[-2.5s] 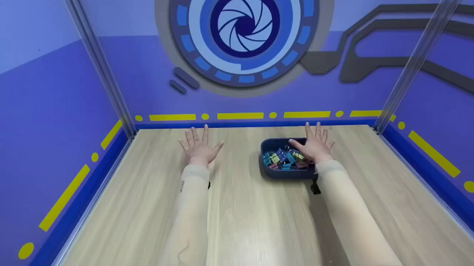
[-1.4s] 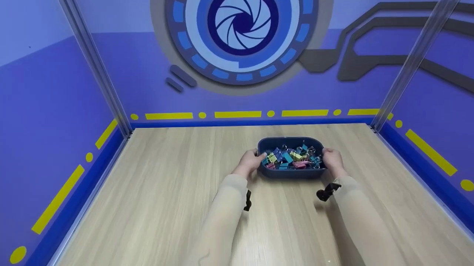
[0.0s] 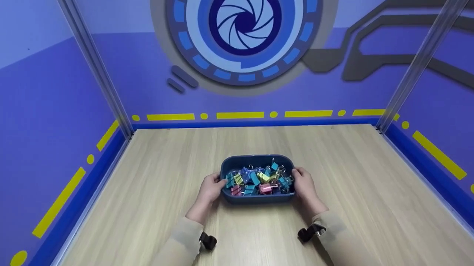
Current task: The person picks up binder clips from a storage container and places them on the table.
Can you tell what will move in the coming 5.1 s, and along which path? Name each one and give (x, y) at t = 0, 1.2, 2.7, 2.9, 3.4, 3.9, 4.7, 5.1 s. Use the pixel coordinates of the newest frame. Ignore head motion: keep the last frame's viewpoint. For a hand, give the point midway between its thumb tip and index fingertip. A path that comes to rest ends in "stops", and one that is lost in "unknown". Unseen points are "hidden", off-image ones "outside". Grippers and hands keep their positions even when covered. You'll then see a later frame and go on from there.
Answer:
pink binder clip: (265, 189) (265, 189) (265, 189) (265, 189) (265, 189) (258, 196) (256, 193) (259, 185)
left hand: (228, 178) (220, 186) stops
right hand: (295, 172) (290, 177) (281, 177) (278, 185) (274, 191) (268, 197) (266, 192) (269, 184)

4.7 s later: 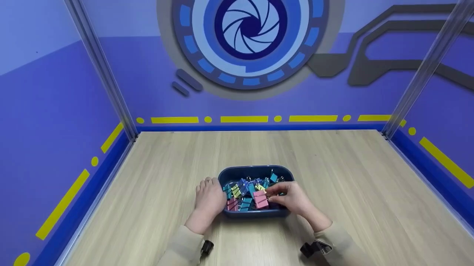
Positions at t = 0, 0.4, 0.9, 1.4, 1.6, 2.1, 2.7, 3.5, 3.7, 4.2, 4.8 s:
pink binder clip: (261, 199) (264, 191) (287, 174) (303, 171) (303, 174) (303, 179) stops
right hand: (269, 197) (273, 190) (296, 174) (312, 171) (312, 174) (312, 179) (310, 178) (294, 185) (288, 195) stops

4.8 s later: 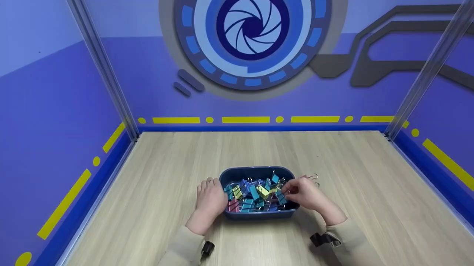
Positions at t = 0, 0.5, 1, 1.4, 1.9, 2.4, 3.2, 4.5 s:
teal binder clip: (281, 197) (282, 190) (285, 184) (297, 177) (317, 171) (326, 177) (325, 181) hidden
right hand: (287, 197) (289, 191) (293, 185) (304, 177) (324, 170) (333, 175) (331, 179) (288, 176)

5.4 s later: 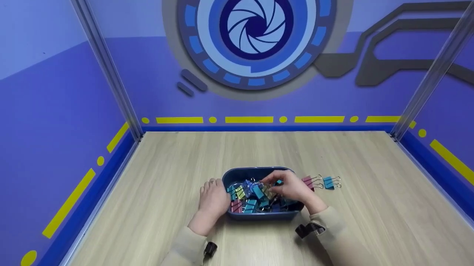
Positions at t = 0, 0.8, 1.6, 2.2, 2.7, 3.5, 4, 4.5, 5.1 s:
yellow binder clip: (270, 191) (272, 191) (273, 184) (291, 170) (321, 162) (344, 173) (345, 179) stops
right hand: (268, 189) (275, 186) (279, 179) (299, 166) (330, 160) (352, 171) (351, 176) (351, 177) (352, 164)

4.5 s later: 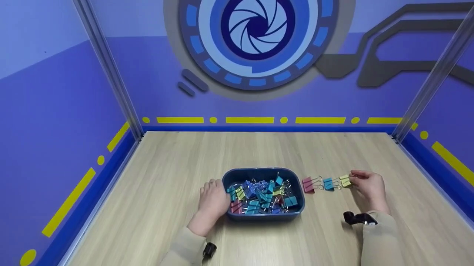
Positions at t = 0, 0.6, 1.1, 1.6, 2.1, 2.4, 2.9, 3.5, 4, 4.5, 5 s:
teal binder clip: hidden hidden hidden hidden hidden hidden (270, 189) (269, 186) (264, 186) (267, 182) (282, 169)
right hand: (352, 178) (353, 166) (328, 161) (292, 172) (274, 183) (272, 185) (274, 183) (276, 184) (273, 184) (274, 179) (291, 168)

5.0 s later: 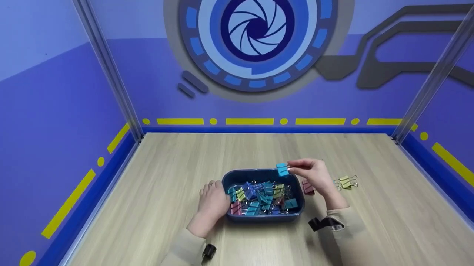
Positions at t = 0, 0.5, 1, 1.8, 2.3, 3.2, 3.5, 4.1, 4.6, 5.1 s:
teal binder clip: (282, 170) (312, 158) (346, 160) (365, 180) (364, 184) stops
right hand: (291, 169) (321, 158) (355, 160) (374, 180) (373, 184) (344, 161) (318, 164) (281, 185) (276, 188) (274, 191)

